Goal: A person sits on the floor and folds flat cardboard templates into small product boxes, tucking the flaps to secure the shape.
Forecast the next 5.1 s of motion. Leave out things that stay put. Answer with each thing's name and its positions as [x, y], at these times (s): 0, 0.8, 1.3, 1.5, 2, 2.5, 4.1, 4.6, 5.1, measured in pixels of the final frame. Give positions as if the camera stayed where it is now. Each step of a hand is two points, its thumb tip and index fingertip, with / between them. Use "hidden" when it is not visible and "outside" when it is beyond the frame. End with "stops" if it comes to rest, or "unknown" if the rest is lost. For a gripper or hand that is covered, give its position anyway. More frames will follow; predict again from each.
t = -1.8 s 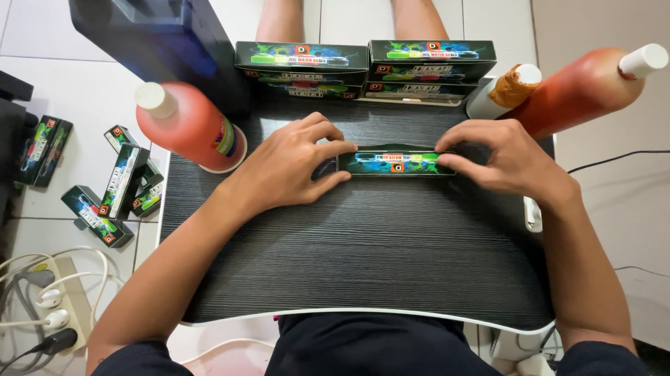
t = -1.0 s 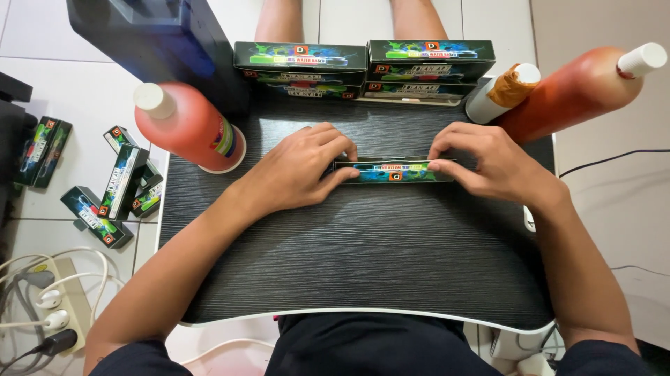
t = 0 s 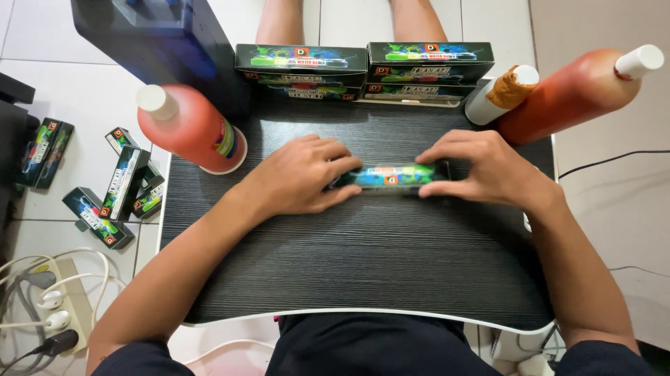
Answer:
folded dark printed product box: [389, 176] [52, 272] [74, 181] stops
flat printed cardboard box template: hidden hidden hidden hidden hidden hidden [650, 191] [525, 207] [391, 223]
left hand: [354, 188]/[357, 163] [31, 292]/[27, 272] [108, 182]/[105, 166] [335, 217]/[331, 204] [393, 154]/[396, 139] [392, 154]/[395, 139] [388, 150]/[391, 137] [391, 152]/[394, 139] [406, 159]/[410, 133]
right hand: [426, 195]/[422, 161] [395, 157]/[416, 159] [400, 159]/[419, 162] [405, 164]/[418, 161] [534, 183]/[529, 170] [507, 183]/[510, 185] [651, 197]/[657, 200] unknown

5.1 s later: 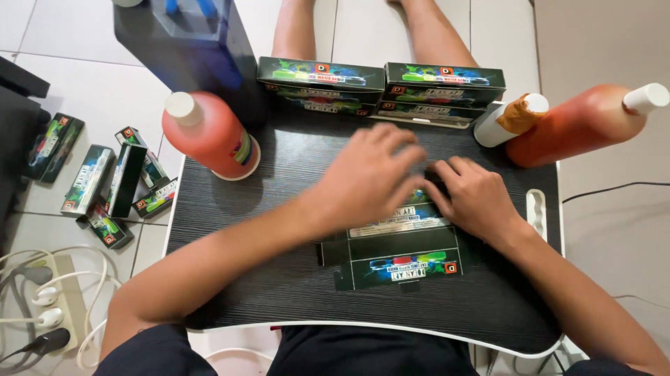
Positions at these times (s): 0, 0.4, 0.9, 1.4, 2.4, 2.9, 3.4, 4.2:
flat printed cardboard box template: [398, 240] [400, 227] [392, 210] [388, 212] [391, 214] stops
left hand: [417, 181]/[422, 157] [402, 238]/[421, 195] [394, 213]/[395, 160] [379, 179]/[381, 163] [380, 185]/[382, 165] [372, 178]/[365, 179] [353, 176]/[342, 180] [385, 167]/[359, 167]
right hand: [427, 182]/[432, 169] [426, 197]/[418, 177] [390, 220]/[405, 156] [400, 191]/[403, 162] [406, 184]/[410, 166] [409, 182]/[401, 176] [433, 178]/[431, 180] [404, 170]/[439, 178]

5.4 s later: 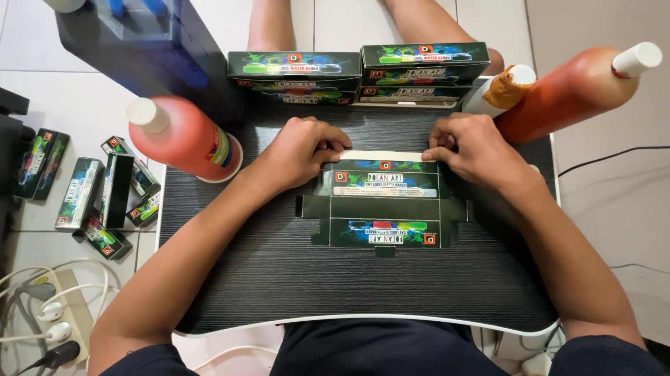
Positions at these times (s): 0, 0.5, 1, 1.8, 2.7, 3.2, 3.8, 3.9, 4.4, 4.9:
flat printed cardboard box template: [384, 202] [386, 199] [388, 204] [388, 203] [388, 203] [386, 205] [384, 211] [385, 211] [385, 207] [395, 191]
left hand: [339, 160]/[347, 151] [353, 179]/[355, 145] [362, 186]/[357, 173] [360, 183]/[366, 184] [329, 187]/[336, 186] [318, 187]/[339, 168] [325, 181]/[337, 177] [328, 179]/[339, 176] [331, 182]/[332, 174] [340, 170]/[335, 169]
right hand: [424, 157]/[435, 152] [418, 180]/[422, 141] [423, 189]/[431, 175] [412, 191]/[398, 191] [462, 186]/[441, 182] [435, 195]/[436, 177] [427, 214]/[429, 192] [423, 216]/[436, 191] [428, 203]/[452, 163] [439, 179]/[460, 154]

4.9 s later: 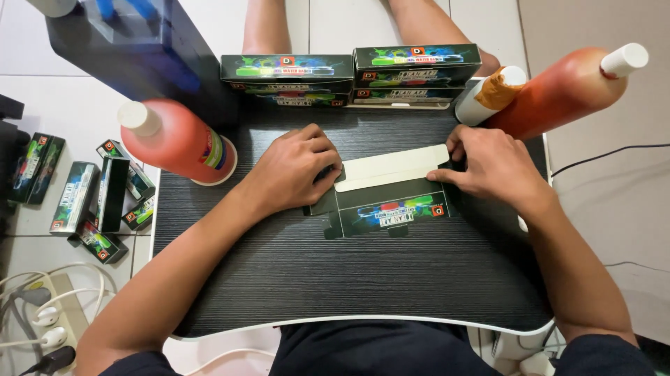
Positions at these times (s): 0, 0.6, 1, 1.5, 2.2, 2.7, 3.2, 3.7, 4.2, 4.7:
left hand: [335, 171]/[330, 169] [338, 160]/[333, 160] [336, 160]/[332, 162] [328, 165]/[334, 160] [330, 168]/[337, 155] [322, 179]/[321, 157] [334, 152]/[325, 146] [344, 175]/[351, 142] [335, 208]/[349, 183] [351, 180]/[353, 167]
right hand: [433, 179]/[454, 154] [438, 167]/[434, 164] [440, 151]/[438, 150] [438, 163]/[438, 161] [442, 165]/[423, 152] [451, 166]/[441, 148] [441, 178]/[425, 137] [451, 172]/[440, 148] [460, 204]/[442, 185] [424, 193]/[421, 173]

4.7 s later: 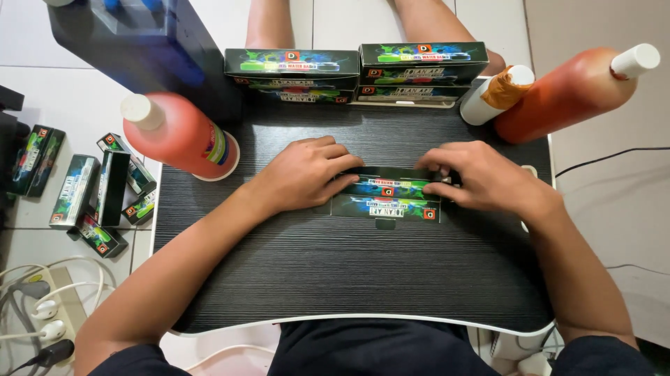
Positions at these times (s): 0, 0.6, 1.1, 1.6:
left hand: [354, 177]/[356, 164] [360, 181]/[367, 177] [364, 191]/[355, 188] [347, 187]/[342, 188]
right hand: [428, 192]/[425, 171] [418, 188]/[401, 179] [403, 196]/[403, 196] [435, 192]/[436, 200]

